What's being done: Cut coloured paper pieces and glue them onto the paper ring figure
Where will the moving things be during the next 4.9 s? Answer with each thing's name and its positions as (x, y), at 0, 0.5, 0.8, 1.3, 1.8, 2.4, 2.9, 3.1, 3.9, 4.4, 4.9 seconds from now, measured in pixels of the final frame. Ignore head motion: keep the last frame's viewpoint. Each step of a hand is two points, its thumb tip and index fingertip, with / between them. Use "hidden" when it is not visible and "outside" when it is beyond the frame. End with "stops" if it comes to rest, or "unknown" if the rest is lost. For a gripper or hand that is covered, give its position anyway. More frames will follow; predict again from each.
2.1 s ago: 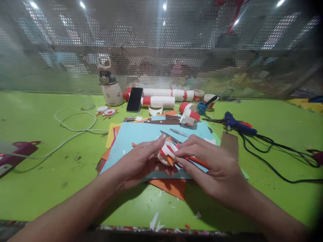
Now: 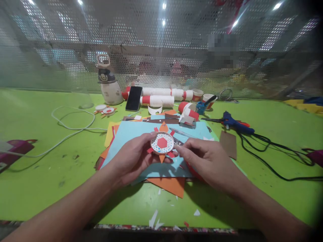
paper ring turtle figure with orange and red pieces: (163, 143) (162, 145) (162, 145) (169, 154) (171, 155) (175, 161) (177, 163) (166, 148) (161, 143) stops
left hand: (160, 134)/(170, 137) (160, 133)/(170, 138) (166, 138)/(171, 141) (174, 146)/(177, 149) (178, 149)/(178, 148) (183, 155)/(177, 159) (185, 158)/(185, 156) (172, 144)/(173, 144) (167, 138)/(168, 137) (167, 138)/(168, 141) (167, 139)/(168, 141)
right hand: (176, 148)/(185, 164) (169, 160)/(173, 166) (170, 158)/(174, 165) (176, 142)/(179, 151) (179, 142)/(178, 147) (179, 142)/(177, 144) (183, 137)/(181, 146) (187, 129)/(180, 142) (162, 161)/(167, 170) (161, 160)/(168, 171) (161, 160)/(165, 165)

